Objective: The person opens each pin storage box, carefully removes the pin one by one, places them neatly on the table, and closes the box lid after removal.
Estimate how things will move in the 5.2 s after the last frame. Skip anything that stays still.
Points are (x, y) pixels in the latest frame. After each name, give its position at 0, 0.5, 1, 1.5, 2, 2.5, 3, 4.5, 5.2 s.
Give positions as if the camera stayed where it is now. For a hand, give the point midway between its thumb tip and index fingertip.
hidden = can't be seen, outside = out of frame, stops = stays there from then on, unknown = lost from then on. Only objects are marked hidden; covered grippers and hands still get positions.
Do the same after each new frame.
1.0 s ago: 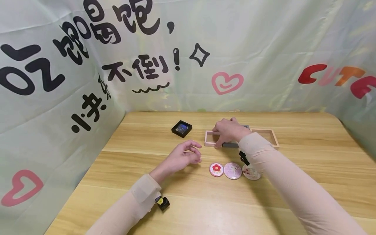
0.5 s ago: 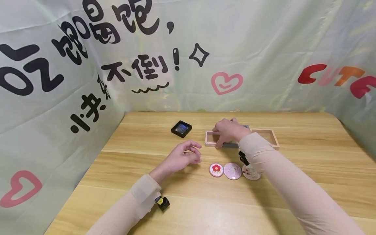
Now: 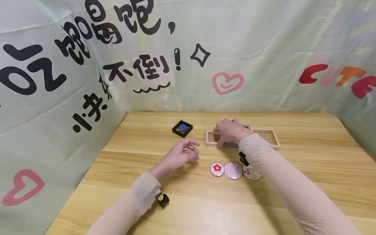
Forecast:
left hand: (202, 150) (194, 146) (188, 143) (182, 139) (174, 132) (173, 131) (174, 132) (177, 137) (177, 138)
right hand: (218, 140) (218, 140) (217, 138) (204, 131) (197, 129) (192, 133) (188, 135) (184, 136) (185, 138)

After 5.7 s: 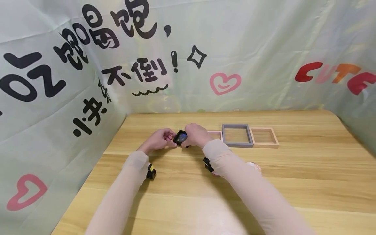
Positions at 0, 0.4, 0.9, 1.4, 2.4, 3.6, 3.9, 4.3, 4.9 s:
black square pin display box: (182, 138) (183, 137) (184, 144) (189, 152) (201, 160) (206, 164) stops
round dark blue pin: (183, 137) (184, 137) (185, 143) (190, 151) (202, 159) (206, 162) stops
left hand: (179, 141) (180, 138) (183, 145) (187, 154) (199, 164) (206, 168) stops
right hand: (188, 142) (189, 141) (190, 145) (196, 154) (205, 162) (209, 165) stops

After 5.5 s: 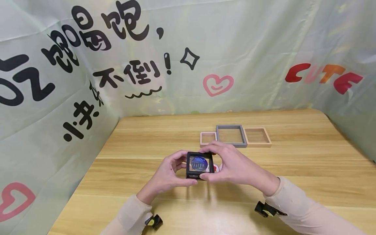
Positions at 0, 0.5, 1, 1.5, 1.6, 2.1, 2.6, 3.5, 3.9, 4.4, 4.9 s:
black square pin display box: (200, 166) (200, 166) (199, 166) (199, 165) (199, 165) (200, 164) (199, 162) (196, 155) (194, 152) stops
round dark blue pin: (199, 164) (200, 164) (199, 165) (199, 165) (200, 166) (201, 167) (199, 165) (195, 159) (194, 156) stops
left hand: (200, 169) (200, 169) (199, 170) (200, 170) (200, 171) (201, 173) (200, 170) (197, 165) (195, 162) stops
right hand: (203, 165) (202, 163) (203, 156) (205, 153) (206, 153) (207, 150) (207, 147) (216, 140) (207, 150) (197, 156) (192, 156)

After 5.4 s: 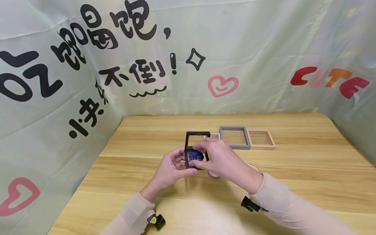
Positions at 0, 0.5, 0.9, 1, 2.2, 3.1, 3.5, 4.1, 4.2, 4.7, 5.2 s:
black square pin display box: (197, 151) (197, 151) (197, 151) (197, 151) (191, 150) (183, 148) (183, 147) (184, 146) (184, 146) (186, 145) (188, 146)
round dark blue pin: (197, 155) (197, 156) (197, 156) (197, 156) (203, 155) (207, 154) (206, 158) (202, 165) (201, 166) stops
left hand: (199, 160) (199, 161) (199, 162) (199, 162) (191, 161) (183, 159) (183, 158) (184, 157) (184, 157) stops
right hand: (195, 157) (195, 157) (195, 158) (195, 157) (200, 156) (205, 155) (204, 160) (201, 168) (201, 169) (201, 172) (203, 173)

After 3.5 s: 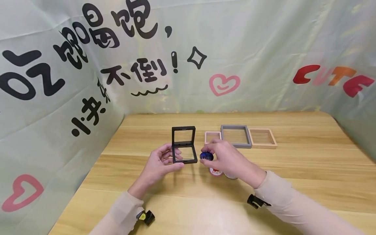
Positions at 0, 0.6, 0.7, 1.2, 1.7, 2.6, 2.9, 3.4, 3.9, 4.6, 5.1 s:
black square pin display box: (184, 146) (185, 144) (185, 144) (187, 144) (189, 144) (191, 145) (191, 146) (196, 149) (198, 152) (199, 154) (198, 156)
round dark blue pin: (207, 157) (203, 163) (202, 165) (201, 167) (202, 167) (204, 170) stops
left hand: (184, 157) (185, 156) (185, 156) (187, 156) (188, 155) (190, 156) (191, 157) (195, 161) (198, 164) (200, 165) (198, 161)
right hand: (205, 159) (202, 166) (202, 167) (202, 171) (204, 172) (205, 164) (210, 147) (212, 135) (210, 136) (210, 140) (206, 148)

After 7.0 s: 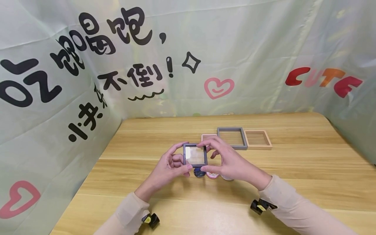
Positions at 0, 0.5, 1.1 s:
left hand: (193, 155) (193, 155) (201, 157)

